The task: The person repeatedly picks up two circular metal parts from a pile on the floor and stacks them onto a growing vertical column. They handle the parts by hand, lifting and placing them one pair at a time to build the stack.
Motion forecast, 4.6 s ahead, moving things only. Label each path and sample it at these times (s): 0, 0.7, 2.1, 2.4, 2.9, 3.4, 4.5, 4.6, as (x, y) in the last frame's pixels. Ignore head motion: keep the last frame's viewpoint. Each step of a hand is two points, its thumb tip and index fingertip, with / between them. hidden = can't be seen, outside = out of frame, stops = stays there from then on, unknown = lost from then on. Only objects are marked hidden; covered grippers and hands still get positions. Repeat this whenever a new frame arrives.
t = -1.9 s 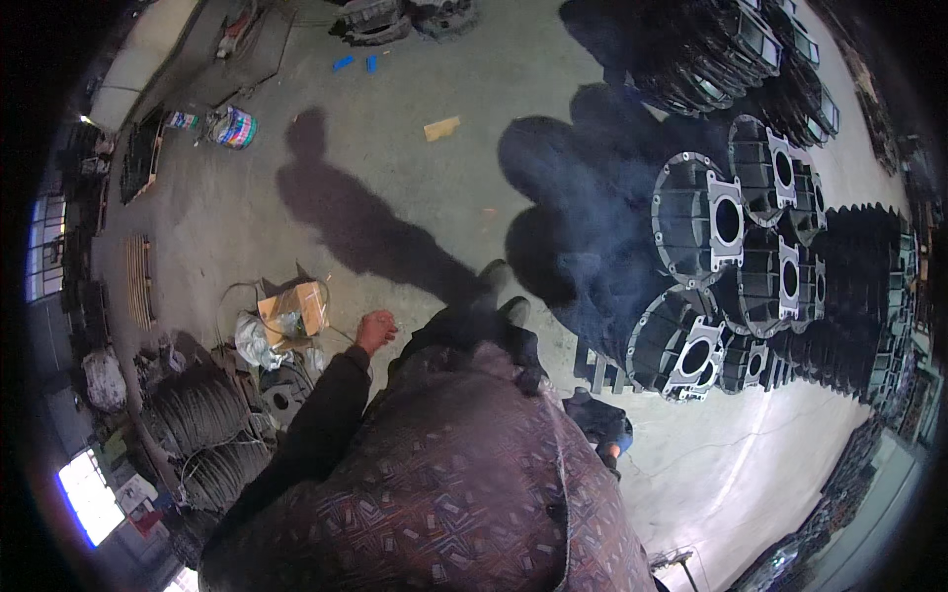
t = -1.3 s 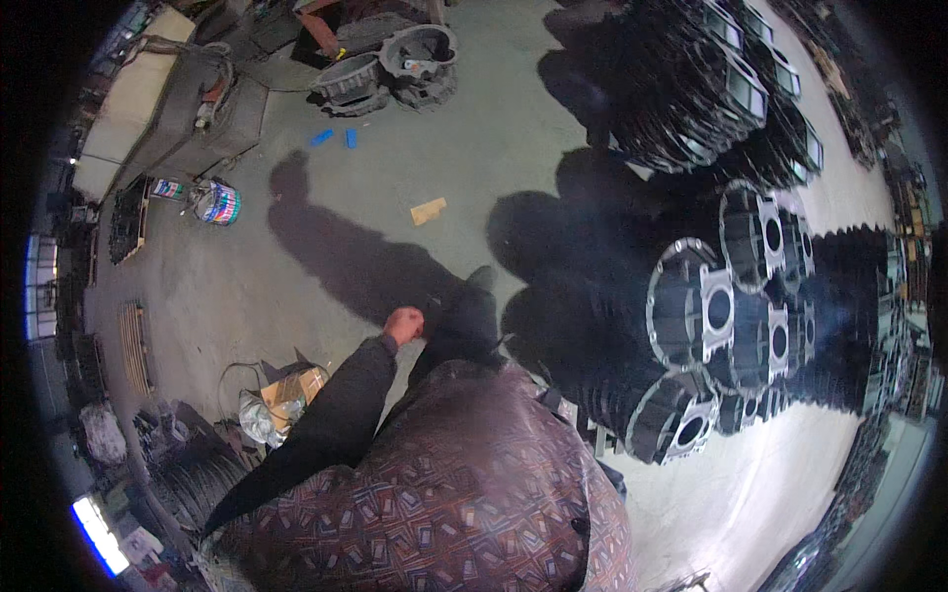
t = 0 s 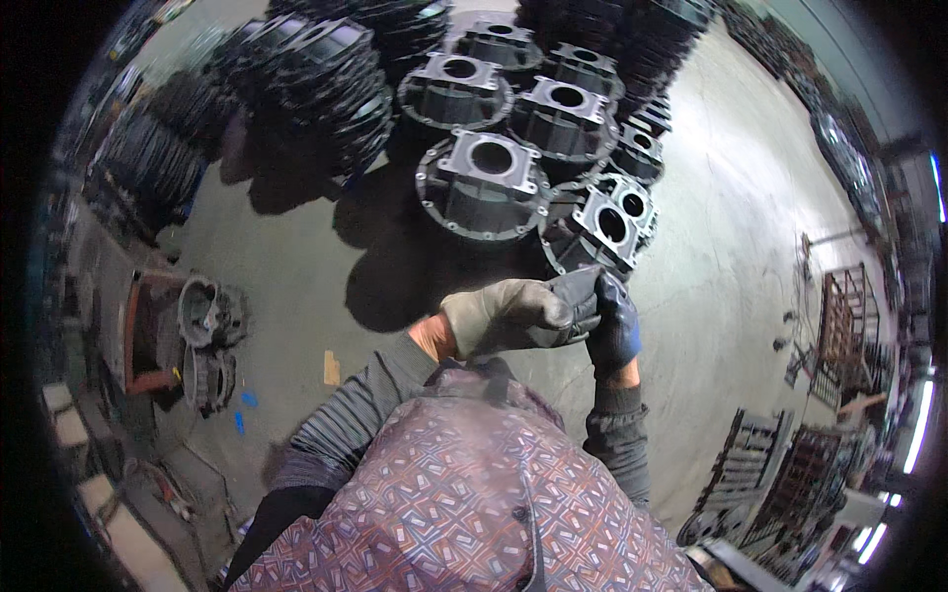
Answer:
left hand: (553, 319)/(570, 321) (560, 300)/(578, 300) (395, 291)/(399, 292) (401, 313)/(411, 308) (426, 279)/(425, 268) (492, 198)/(496, 168) (494, 203)/(482, 188) (494, 202)/(481, 187)
right hand: (610, 284)/(594, 268) (519, 310)/(516, 323) (495, 474)/(488, 472) (516, 455)/(508, 453) (582, 361)/(574, 361) (590, 252)/(600, 248) (580, 252)/(589, 254) (581, 251)/(590, 253)

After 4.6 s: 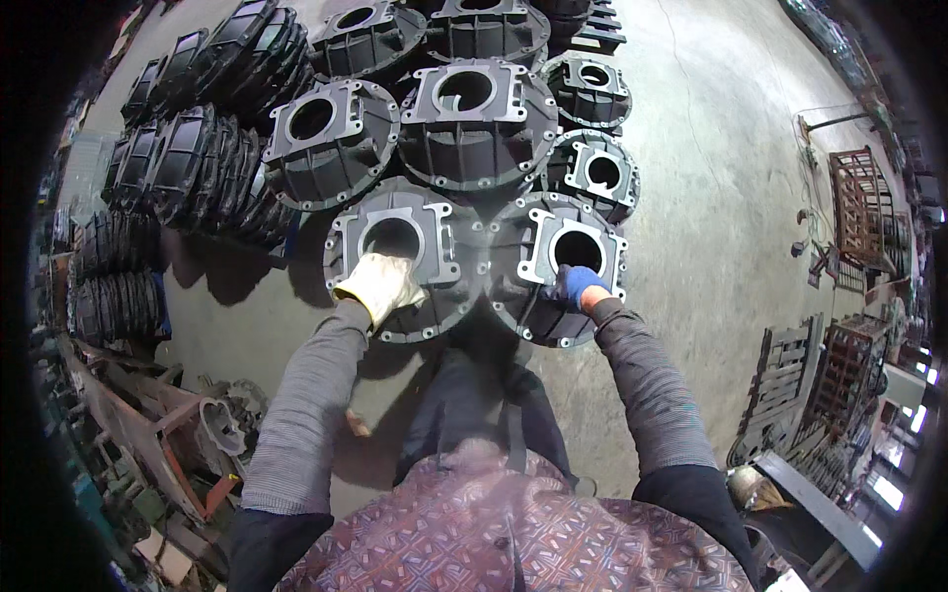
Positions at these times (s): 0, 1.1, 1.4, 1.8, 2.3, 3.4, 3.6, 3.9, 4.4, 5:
dark gray metal bell housing: (403, 256) (403, 262) (422, 281) (579, 310) (710, 369) (719, 437) (716, 433) (715, 431) (713, 430) (714, 440)
dark gray metal bell housing: (561, 265) (602, 446) (564, 487) (560, 498) (580, 516) (695, 513) (706, 489) (704, 448) stops
left hand: (419, 293)/(399, 276) (412, 294)/(394, 277) (415, 293)/(416, 286) (592, 315)/(597, 311) (740, 373)/(737, 365) (731, 441)/(729, 436) (725, 439)/(722, 438) (718, 441)/(716, 441) (714, 441)/(713, 441) (714, 452)/(713, 451)
right hand: (548, 290)/(561, 281) (609, 456)/(611, 457) (586, 489)/(579, 491) (577, 509)/(569, 507) (595, 529)/(585, 526) (700, 526)/(696, 522) (715, 500)/(710, 497) (704, 470)/(702, 465) stops

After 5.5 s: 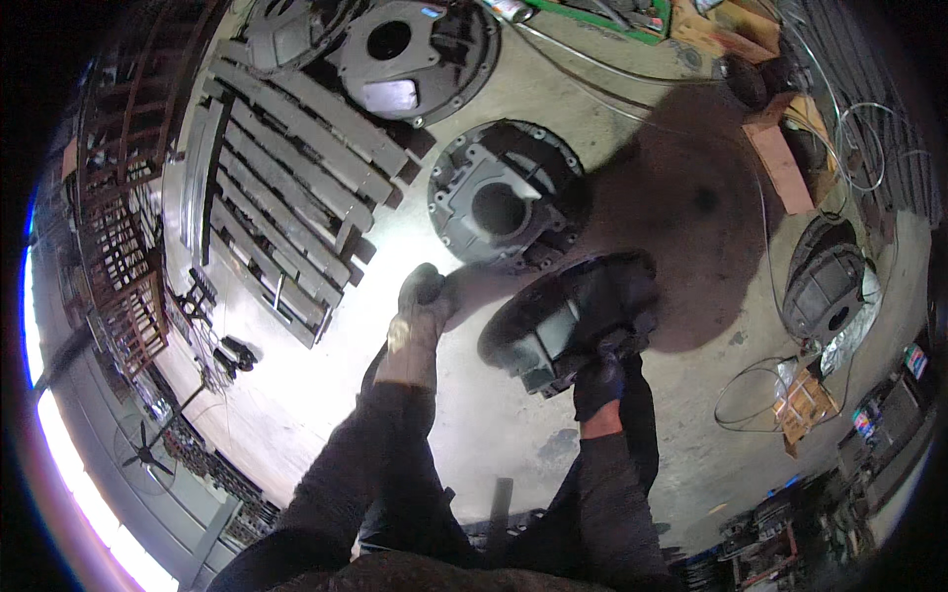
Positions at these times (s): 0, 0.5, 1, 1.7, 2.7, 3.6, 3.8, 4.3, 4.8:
dark gray metal bell housing: (507, 197) (507, 197) (506, 197) (507, 206) (501, 191) (521, 153) stops
dark gray metal bell housing: (572, 323) (515, 314) (519, 300) (548, 296) (554, 306) (473, 234) (474, 233) (477, 235) (486, 236)
left hand: (441, 323)/(437, 308) (425, 240)/(415, 212) (471, 183)/(465, 161) (495, 253)/(505, 226) (494, 205)/(492, 193) (296, 350)/(305, 345) (294, 346)/(302, 341) (275, 386)/(286, 381) (286, 383)/(291, 374)
right hand: (602, 346)/(598, 330) (564, 340)/(557, 324) (558, 332)/(548, 321) (581, 327)/(576, 313) (586, 338)/(573, 324) (495, 242)/(497, 228) (479, 248)/(482, 233) (488, 247)/(474, 239) (475, 247)/(473, 242)

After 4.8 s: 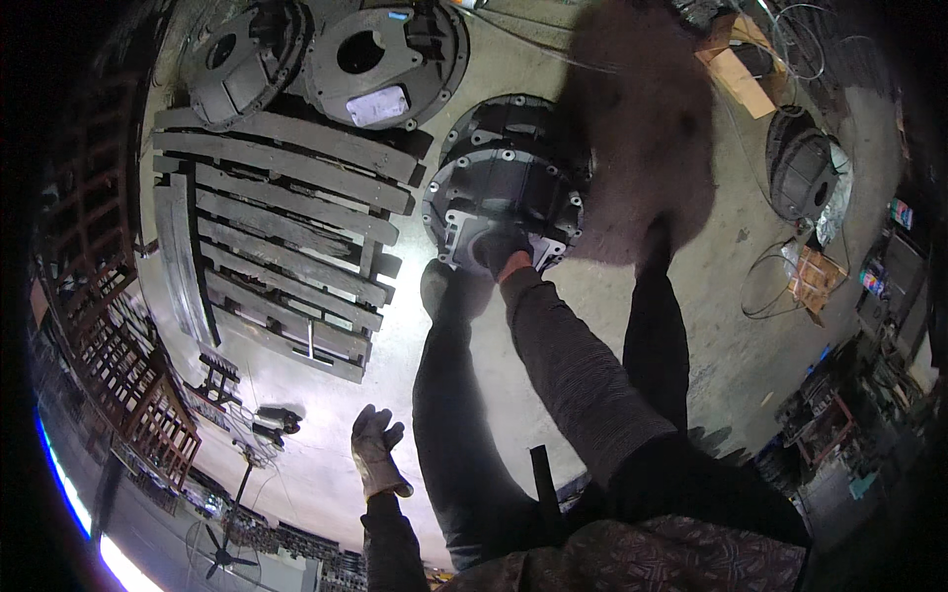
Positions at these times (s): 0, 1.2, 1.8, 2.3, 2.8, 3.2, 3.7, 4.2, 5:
dark gray metal bell housing: hidden (653, 524) (653, 524) (653, 524) (652, 526) (644, 518) (648, 524) (657, 540) (707, 519)
left hand: (375, 420)/(372, 410) (508, 438)/(505, 429) (686, 457)/(691, 453) (744, 455)/(745, 452) (736, 500)/(735, 495) (699, 541)/(695, 546) (691, 526)/(688, 528) (689, 526)/(688, 525) (695, 542)/(693, 541)
right hand: (495, 227)/(490, 224) (572, 517)/(570, 509) (561, 506)/(559, 498) (594, 516)/(593, 511) (653, 530)/(645, 526) (661, 513)/(652, 511) (660, 521)/(654, 520) (665, 540)/(659, 539) (703, 529)/(707, 518)

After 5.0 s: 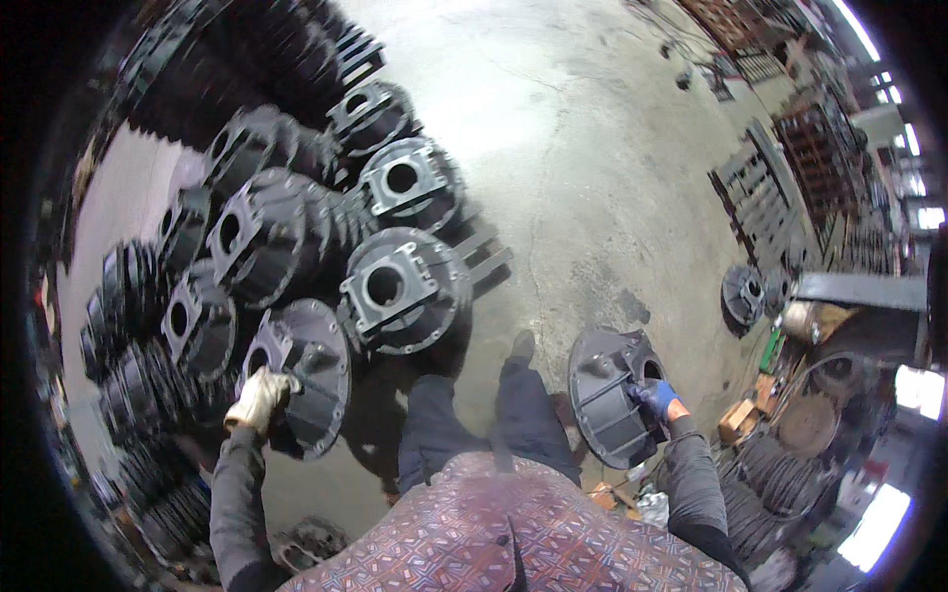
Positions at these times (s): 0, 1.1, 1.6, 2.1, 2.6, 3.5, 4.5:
dark gray metal bell housing: (301, 377) (683, 190) (756, 230) (741, 265) (738, 273) (741, 281) (741, 281)
dark gray metal bell housing: (619, 397) (687, 404) (735, 373) (779, 328) (743, 285) (748, 275) (735, 256)
left hand: (285, 396)/(291, 391) (695, 178)/(697, 183) (765, 221)/(765, 226) (749, 261)/(750, 260) (742, 276)/(740, 271) (747, 185)/(739, 181) (743, 157)/(735, 154)
right hand: (628, 390)/(633, 392) (693, 412)/(686, 412) (734, 386)/(727, 386) (776, 344)/(768, 346) (735, 300)/(730, 298) (735, 287)/(732, 282) (717, 266)/(720, 267)

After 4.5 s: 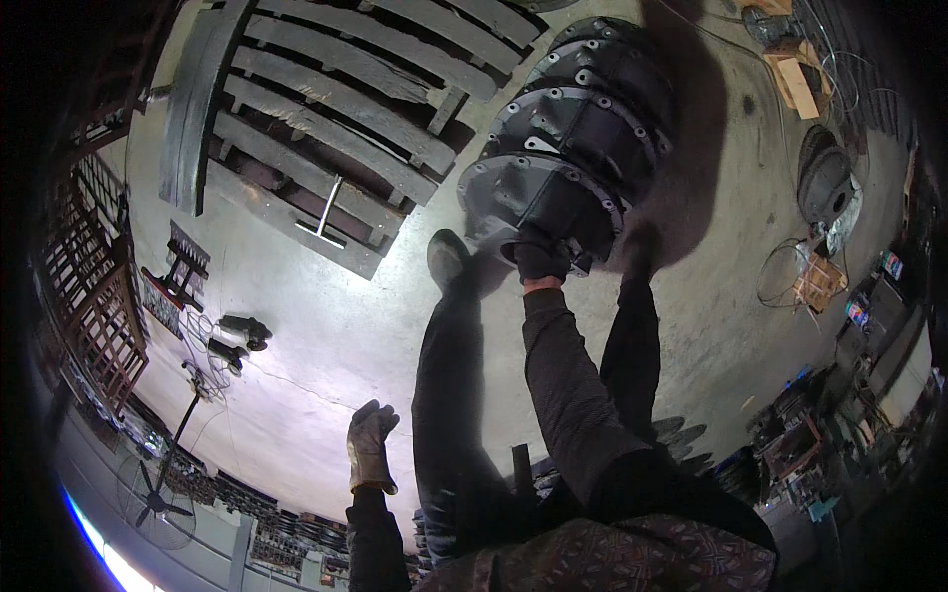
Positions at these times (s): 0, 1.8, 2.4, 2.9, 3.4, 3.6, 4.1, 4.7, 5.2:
dark gray metal bell housing: (539, 212) (553, 257) stops
dark gray metal bell housing: hidden (660, 510) (660, 510) (660, 510) (660, 510) (660, 510) (659, 512) (659, 514) (676, 523)
dark gray metal bell housing: hidden (632, 501) (632, 501) (632, 501) (628, 499) (627, 494) (633, 500) (683, 516) (739, 464)
left hand: (375, 412)/(376, 404) (681, 428)/(679, 413) (713, 447)/(708, 441) (736, 487)/(731, 486) (681, 535)/(680, 533) (666, 527)/(661, 531) (664, 514)/(661, 513) (665, 518)/(662, 514) (675, 530)/(676, 529)
right hand: (565, 226)/(561, 210) (544, 511)/(544, 502) (564, 498)/(564, 493) (621, 505)/(618, 500) (643, 494)/(633, 492) (643, 490)/(636, 485) (648, 496)/(644, 492) (694, 516)/(692, 511) (740, 465)/(743, 453)

